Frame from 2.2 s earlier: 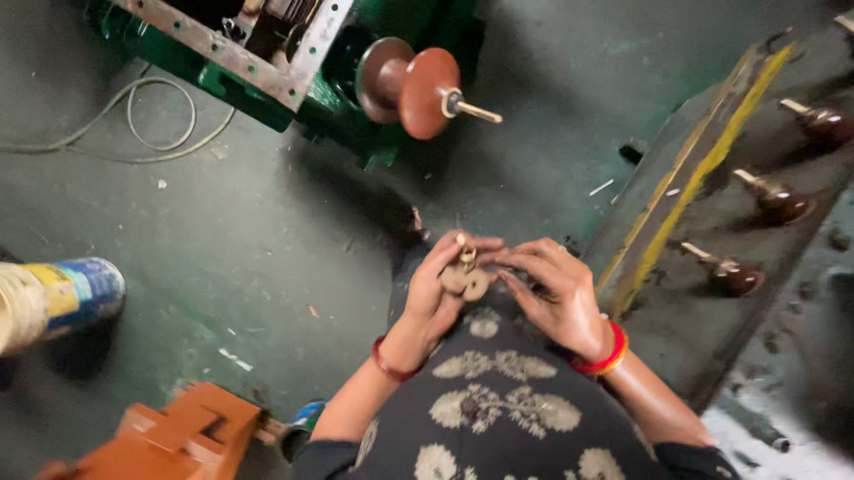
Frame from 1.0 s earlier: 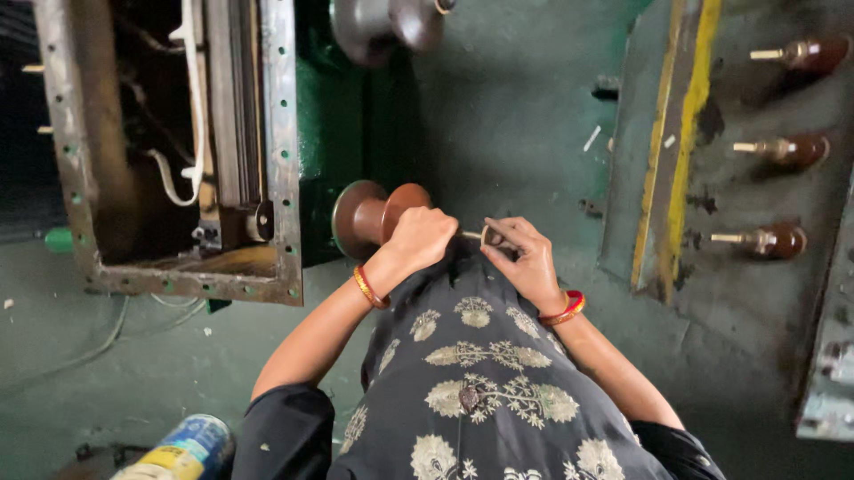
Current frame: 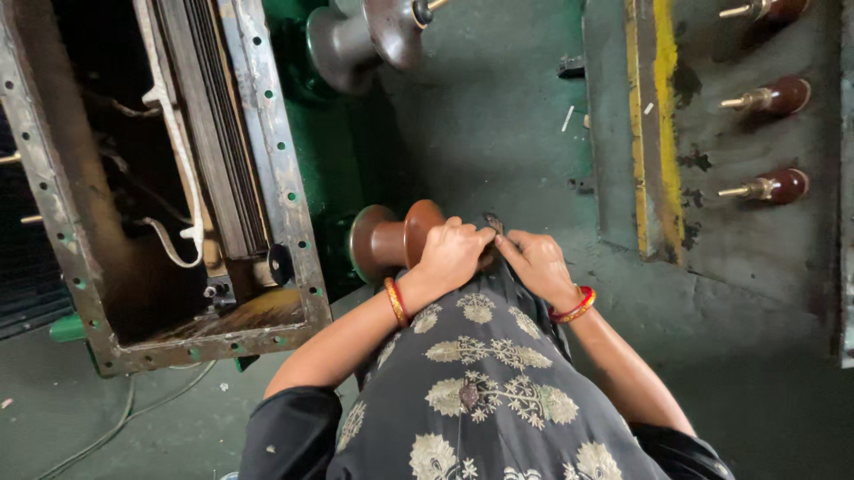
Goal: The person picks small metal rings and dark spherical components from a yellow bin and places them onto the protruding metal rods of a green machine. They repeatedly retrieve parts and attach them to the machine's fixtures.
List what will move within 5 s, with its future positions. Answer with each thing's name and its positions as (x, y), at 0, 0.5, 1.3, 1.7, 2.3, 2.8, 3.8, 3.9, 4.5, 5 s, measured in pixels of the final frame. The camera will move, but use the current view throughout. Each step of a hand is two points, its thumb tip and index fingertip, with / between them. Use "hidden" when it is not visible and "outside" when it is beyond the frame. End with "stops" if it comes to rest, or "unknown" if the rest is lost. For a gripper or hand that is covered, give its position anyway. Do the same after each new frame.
tan cork washer: hidden hidden (523, 162) (516, 59) outside outside (474, 5) (473, 5) (481, 16) hidden
left hand: (488, 248)/(489, 236) (452, 245)/(456, 241) (471, 139)/(491, 129) (427, 98)/(445, 117) (437, 18)/(434, 21) (425, 39)/(424, 38) (444, 44)/(444, 43) (445, 41)/(445, 40) (462, 54)/(460, 51) (459, 60)/(460, 48)
right hand: (498, 239)/(510, 248) (491, 240)/(505, 251) (515, 184)/(507, 146) (506, 97)/(498, 60) (473, 4)/outside (467, 25)/outside (490, 34)/(491, 3) (496, 39)/(505, 16) (498, 46)/(501, 48) (467, 50)/(491, 73)

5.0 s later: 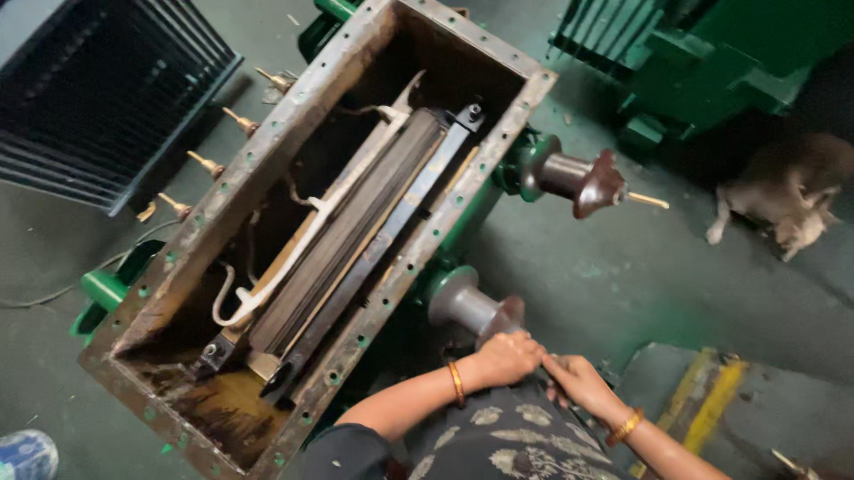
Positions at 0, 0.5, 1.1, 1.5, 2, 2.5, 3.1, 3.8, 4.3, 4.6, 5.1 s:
tan cork washer: hidden hidden hidden hidden hidden (527, 330) (666, 212) (615, 224) (611, 231) (623, 229) (623, 233)
left hand: (532, 362)/(539, 354) (538, 367)/(548, 353) (532, 369)/(535, 360) (509, 362)/(517, 346) (510, 322)/(532, 311) (500, 291)/(538, 292) (614, 212)/(620, 189) (584, 219)/(587, 217) (582, 227)/(585, 224) (590, 225)/(589, 222) (590, 227)/(592, 224)
right hand: (544, 354)/(547, 382) (544, 361)/(546, 368) (545, 359)/(546, 376) (544, 360)/(552, 384) (567, 356)/(573, 358) (509, 367)/(510, 341) (661, 202)/(664, 193) (613, 226)/(621, 220) (606, 239)/(625, 233) (612, 235)/(641, 234) (630, 228)/(631, 227)

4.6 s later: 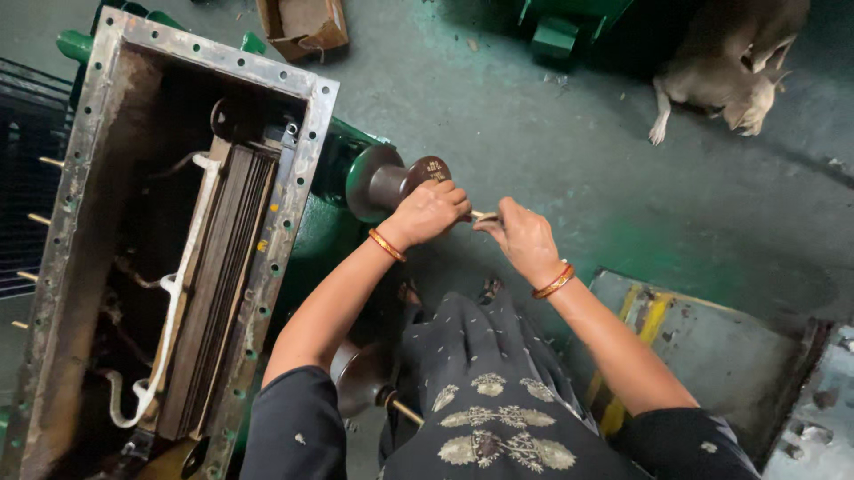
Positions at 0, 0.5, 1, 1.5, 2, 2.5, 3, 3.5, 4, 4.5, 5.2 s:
left hand: (458, 216)/(457, 213) (461, 218)/(461, 214) (462, 216)/(461, 213) (463, 218)/(461, 215) (460, 227)/(461, 222) (460, 220)/(459, 216) (460, 220)/(452, 194) (454, 216)/(451, 207) (456, 207)/(458, 207) (473, 221)/(473, 218) (488, 237)/(491, 200)
right hand: (480, 225)/(506, 218) (498, 212)/(500, 209) (499, 225)/(495, 217) (490, 231)/(493, 210) (485, 223)/(492, 216) (485, 230)/(498, 201) (474, 218)/(487, 218) (467, 219)/(480, 218) (479, 219)/(495, 186) (489, 229)/(507, 221) (503, 215)/(512, 228)

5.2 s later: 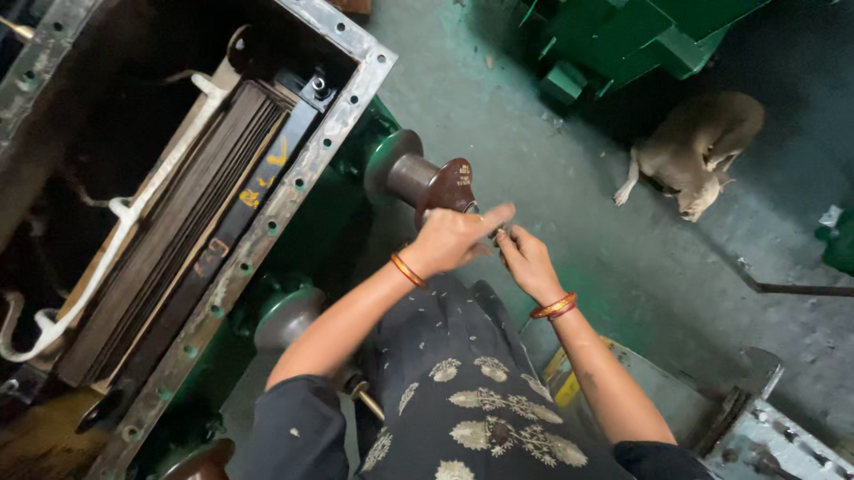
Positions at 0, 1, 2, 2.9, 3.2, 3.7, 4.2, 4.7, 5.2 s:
tan cork washer: (500, 233) (495, 237) hidden hidden hidden hidden hidden (480, 231) hidden
handful of brass nuts and rings: hidden hidden (495, 242) (506, 242) (505, 237) (497, 239) (497, 239) (490, 257) (496, 260)
dark round rubber bead: hidden (481, 227) (468, 227) (464, 220) stops
left hand: (488, 251)/(502, 217) (476, 236)/(479, 247) (484, 221)/(499, 232) (495, 222)/(509, 235) (494, 217)/(510, 233) (485, 216)/(502, 229) (485, 213)/(503, 229) (450, 218)/(490, 221) (472, 220)/(494, 229)
right hand: (501, 234)/(503, 248) (500, 239)/(510, 255) (463, 222)/(484, 235) (461, 211)/(475, 235) (465, 198)/(460, 231) (461, 196)/(453, 232) (450, 206)/(452, 231) (486, 237)/(502, 227) (482, 236)/(491, 229)

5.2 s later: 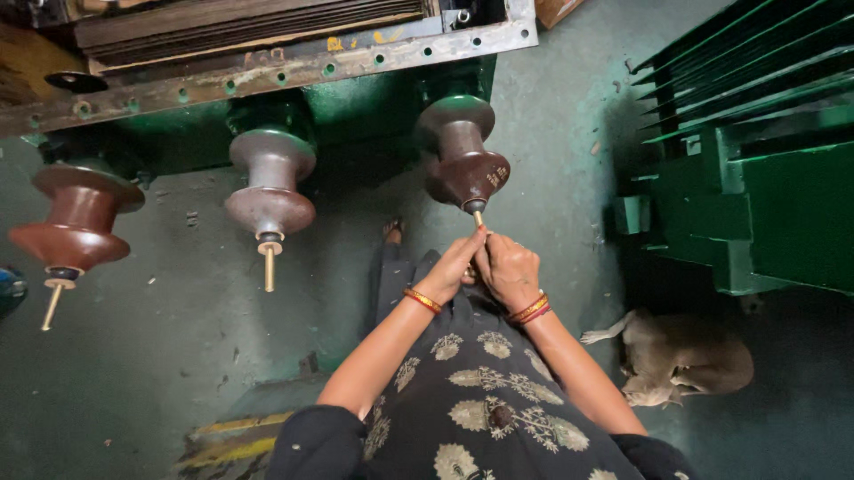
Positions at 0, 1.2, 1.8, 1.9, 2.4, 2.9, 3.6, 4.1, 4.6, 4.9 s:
handful of brass nuts and rings: (470, 272) (470, 256) (470, 249) (470, 248) (471, 242) (492, 255) hidden hidden hidden (483, 242)
left hand: (482, 226)/(491, 249) (476, 220)/(497, 232) (478, 208)/(487, 223) (475, 201)/(488, 216) (496, 201)/(505, 218) (521, 223)/(517, 247) (511, 208)/(523, 241) (498, 204)/(502, 216) (487, 210)/(502, 223) (483, 213)/(502, 223)
right hand: (477, 245)/(488, 247) (480, 260)/(494, 259) (473, 257)/(481, 250) (473, 251)/(485, 244) (480, 236)/(488, 243) (519, 235)/(499, 250) (520, 235)/(529, 234) (485, 236)/(498, 231) (478, 254)/(487, 252) (534, 282)/(534, 289)

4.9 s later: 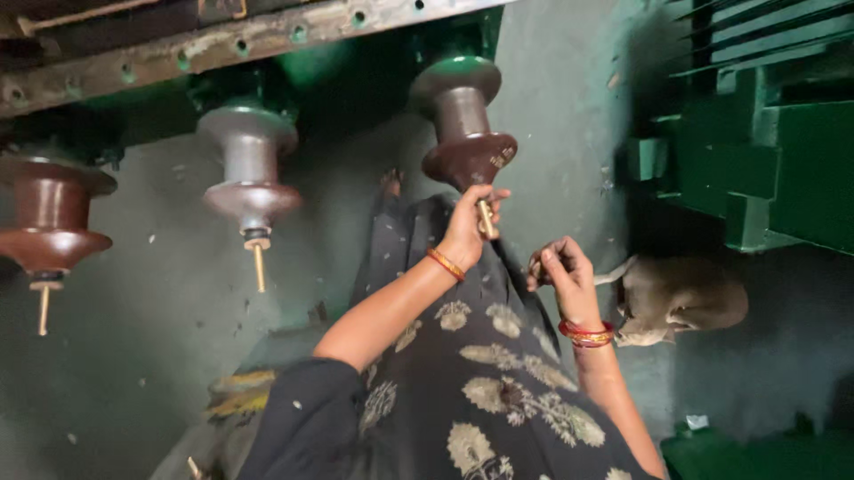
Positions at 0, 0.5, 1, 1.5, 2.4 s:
handful of brass nuts and rings: (488, 213) (445, 251) (401, 245) (433, 266) hidden
left hand: (489, 181)/(509, 192) (458, 220)/(458, 241) (416, 219)/(410, 240) (455, 249)/(455, 259) (643, 392)/(634, 389)
right hand: (542, 258)/(541, 265) (476, 209)/(499, 192) (490, 197)/(509, 209) (530, 308)/(543, 294) (685, 472)/(690, 476)

